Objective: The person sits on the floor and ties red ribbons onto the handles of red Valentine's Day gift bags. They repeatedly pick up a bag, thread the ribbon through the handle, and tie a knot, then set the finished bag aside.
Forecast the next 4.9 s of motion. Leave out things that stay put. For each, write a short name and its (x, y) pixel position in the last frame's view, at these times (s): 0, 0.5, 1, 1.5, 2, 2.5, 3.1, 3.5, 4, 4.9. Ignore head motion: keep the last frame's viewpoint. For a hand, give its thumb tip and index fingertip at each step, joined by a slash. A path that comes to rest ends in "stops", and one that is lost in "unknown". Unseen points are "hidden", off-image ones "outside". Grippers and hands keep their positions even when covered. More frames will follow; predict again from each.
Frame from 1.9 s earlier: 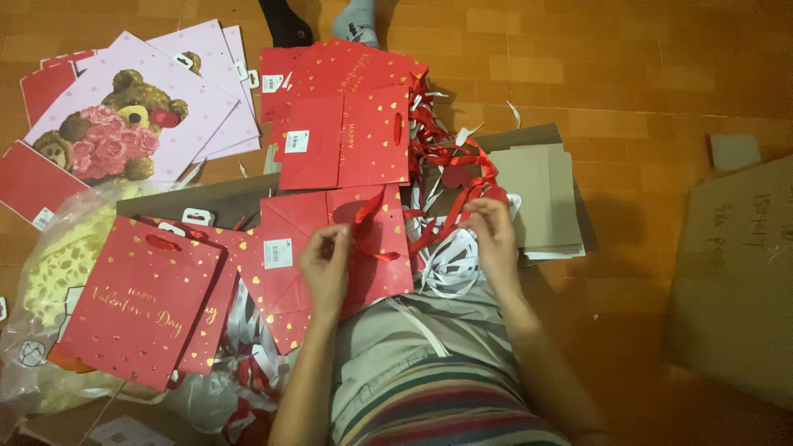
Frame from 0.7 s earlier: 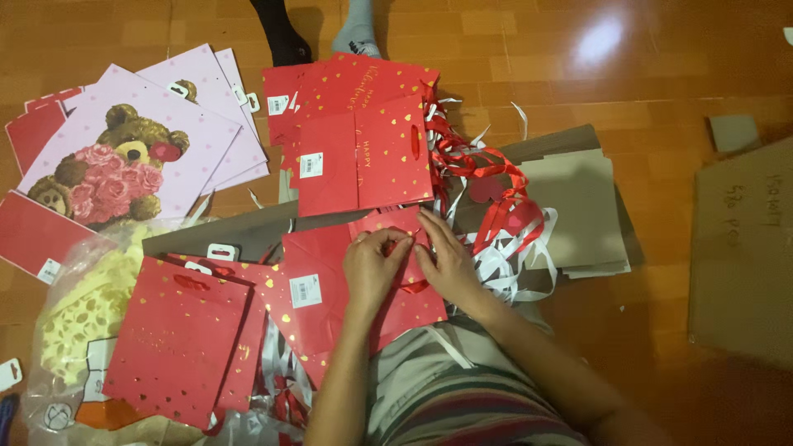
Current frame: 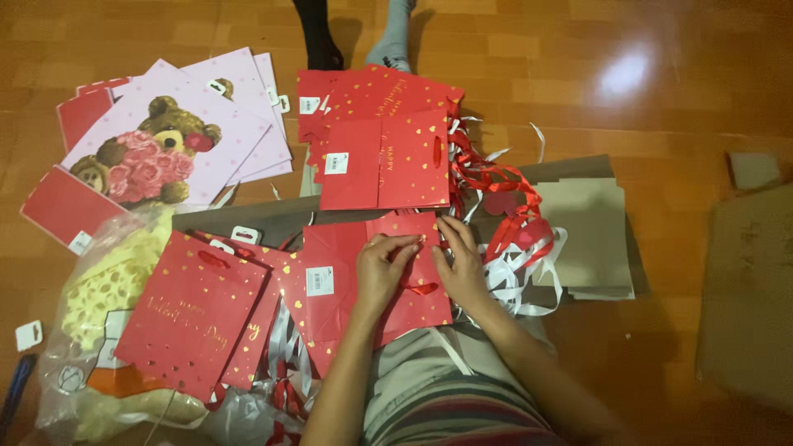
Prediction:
red Valentine gift bag with barcode sticker: (375, 276) (373, 275) (372, 276) (374, 274) (375, 272) (374, 272) (378, 269) (378, 271) (377, 274) (380, 171)
red ribbon with red-and-white heart tag: (404, 238) (402, 244) (399, 251) (403, 250) (404, 248) (405, 248) (414, 243) (433, 238) (422, 239) (419, 138)
left hand: (415, 246)/(414, 235) (409, 249)/(412, 239) (415, 252)/(414, 247) (420, 249)/(418, 248) (420, 249)/(417, 243) (425, 247)/(423, 242) (381, 232)/(390, 227) (381, 231)/(392, 231) (389, 242)/(399, 242) (438, 267)/(402, 225)
right hand: (434, 249)/(440, 219) (441, 246)/(439, 225) (444, 243)/(441, 233) (442, 242)/(443, 235) (441, 245)/(439, 230) (436, 249)/(434, 236) (472, 223)/(470, 222) (501, 223)/(501, 214) (428, 275)/(443, 277) (484, 201)/(479, 190)

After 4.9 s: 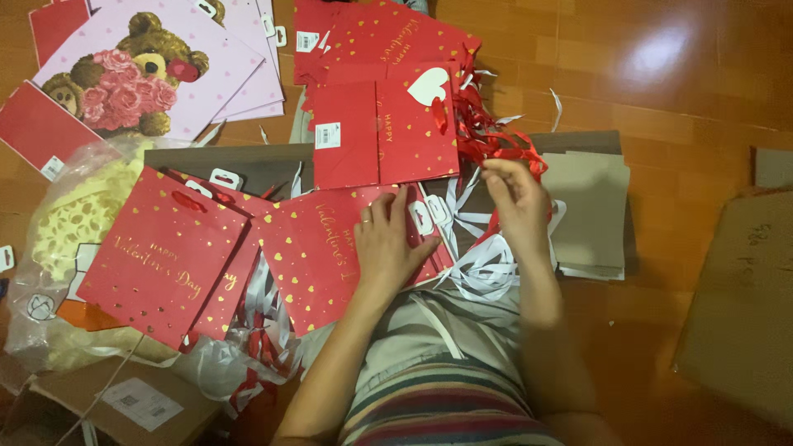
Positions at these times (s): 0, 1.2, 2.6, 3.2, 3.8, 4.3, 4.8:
red ribbon with red heart tag: (534, 212) (534, 212) (534, 212) (532, 208) (426, 245) (407, 227) (392, 228)
left hand: (433, 242)/(402, 192) (422, 253)/(399, 206) (403, 248)/(402, 211) (413, 251)/(418, 221) (442, 272)/(440, 250) (412, 250)/(407, 241) (378, 231)/(378, 224)
right hand: (492, 177)/(488, 165) (469, 262)/(468, 254) (432, 242)/(435, 236) (529, 199)/(536, 191) (440, 245)/(437, 238) (418, 260)/(412, 221) (435, 250)/(429, 233)

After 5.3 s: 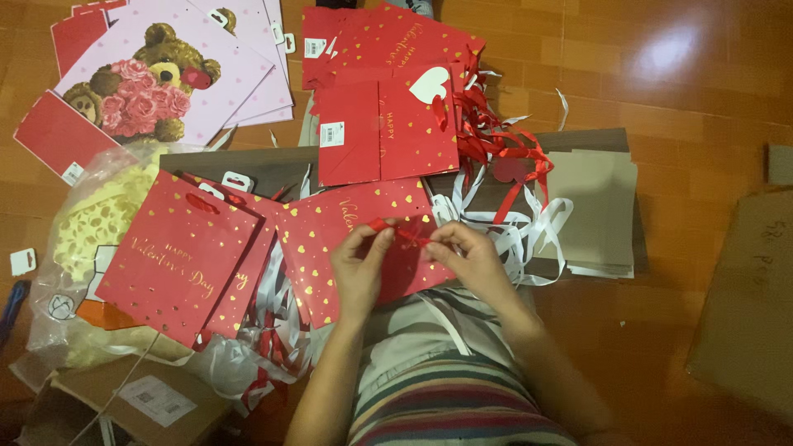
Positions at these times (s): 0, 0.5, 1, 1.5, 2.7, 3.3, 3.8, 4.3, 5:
red ribbon with red heart tag: (399, 232) (371, 217) (380, 224) (386, 212) (392, 216) (395, 217) (395, 218) (395, 216) (392, 212)
left hand: (389, 232)/(392, 225) (339, 208)/(308, 197) (429, 260)/(427, 238) (421, 260)/(421, 250) (421, 247)/(418, 243) (423, 250)/(422, 247) stops
right hand: (430, 250)/(430, 247) (436, 252)/(431, 241) (434, 260)/(428, 252) (444, 250)/(440, 243) (450, 241)/(454, 214) (444, 250)/(449, 220) (439, 256)/(436, 229) (433, 262)/(436, 222) (441, 245)/(434, 228)

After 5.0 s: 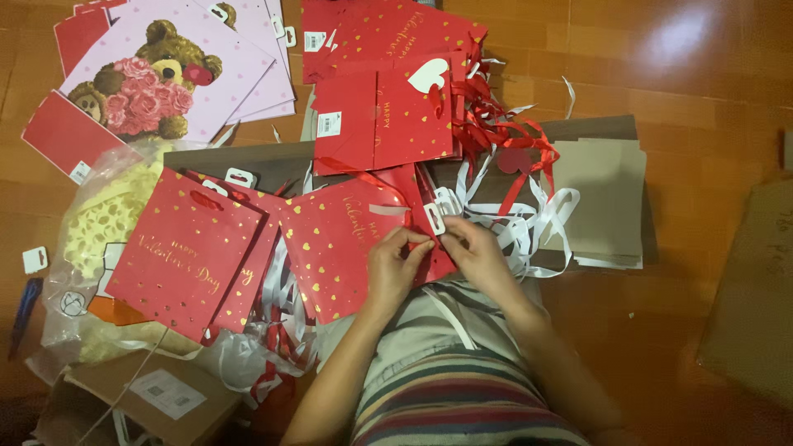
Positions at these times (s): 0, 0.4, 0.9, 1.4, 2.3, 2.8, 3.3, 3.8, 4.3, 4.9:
red Valentine gift bag with gold hearts: (362, 244) (362, 246) (363, 242) (406, 239) (394, 240) (393, 246) (396, 244) (399, 244) (388, 249) (391, 247)
red ribbon with red heart tag: (393, 204) (387, 201) (401, 207) (412, 224) (435, 195) (444, 209) stops
left hand: (429, 243)/(424, 240) (431, 242)/(426, 238) (399, 183)/(390, 176) (432, 257)/(430, 250) (438, 217)/(445, 186) (462, 226)/(459, 198) (462, 215)/(465, 206) (465, 223)/(470, 214) (443, 205)/(446, 196) (456, 207)/(457, 200)
right hand: (443, 237)/(436, 220) (444, 245)/(448, 239) (447, 236)/(446, 232) (506, 218)/(503, 207) (452, 234)/(455, 202) (486, 236)/(489, 218) (495, 233)/(490, 228) (531, 225)/(534, 212) (460, 239)/(471, 206) (465, 218)/(475, 192)

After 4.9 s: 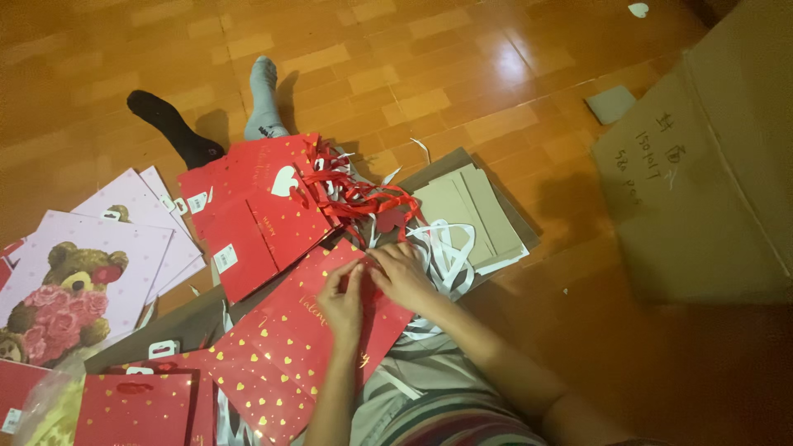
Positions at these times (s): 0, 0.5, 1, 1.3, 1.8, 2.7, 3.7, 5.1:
red ribbon with red heart tag: (351, 273) (347, 273) (351, 279) (347, 271) (365, 292) (371, 300) (357, 290) (310, 228)
left hand: (358, 268)/(358, 263) (355, 270)/(354, 262) (364, 277)/(360, 275) (363, 280)/(360, 278) (360, 285)/(357, 275) (357, 283)/(356, 274) (363, 288)/(339, 260) (326, 306)/(320, 289)
right hand: (372, 273)/(369, 249) (377, 270)/(372, 258) (378, 273)/(372, 257) (378, 277)/(368, 258) (371, 276)/(366, 265) (370, 275)/(364, 274) (389, 248)/(386, 249) (378, 291)/(367, 260)

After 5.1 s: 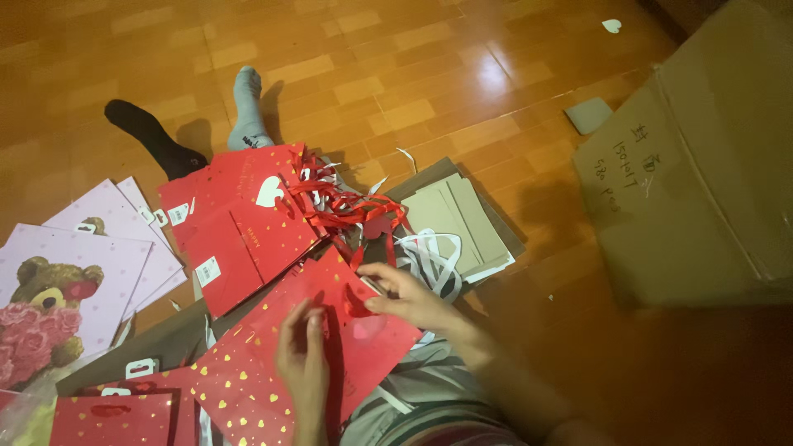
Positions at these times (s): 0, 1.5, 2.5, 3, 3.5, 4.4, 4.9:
red Valentine gift bag with gold hearts: (316, 334) (262, 250) stops
red satin ribbon: hidden (394, 218) (384, 241) (343, 286) (337, 289) stops
thin white threading tool: (373, 286) hidden (391, 250) (358, 312) (362, 310) (366, 296) (368, 295)
left hand: (314, 321)/(308, 304) (360, 309)/(341, 281) (373, 347)/(361, 303) (335, 310)/(351, 299) (341, 315)/(345, 308) (349, 310)/(347, 303) (366, 315)/(350, 300)
right hand: (367, 305)/(357, 274) (374, 275)/(368, 264) (391, 251)/(392, 248) (353, 321)/(351, 312) (352, 321)/(352, 308) (360, 302)/(362, 293) (363, 298)/(367, 293)

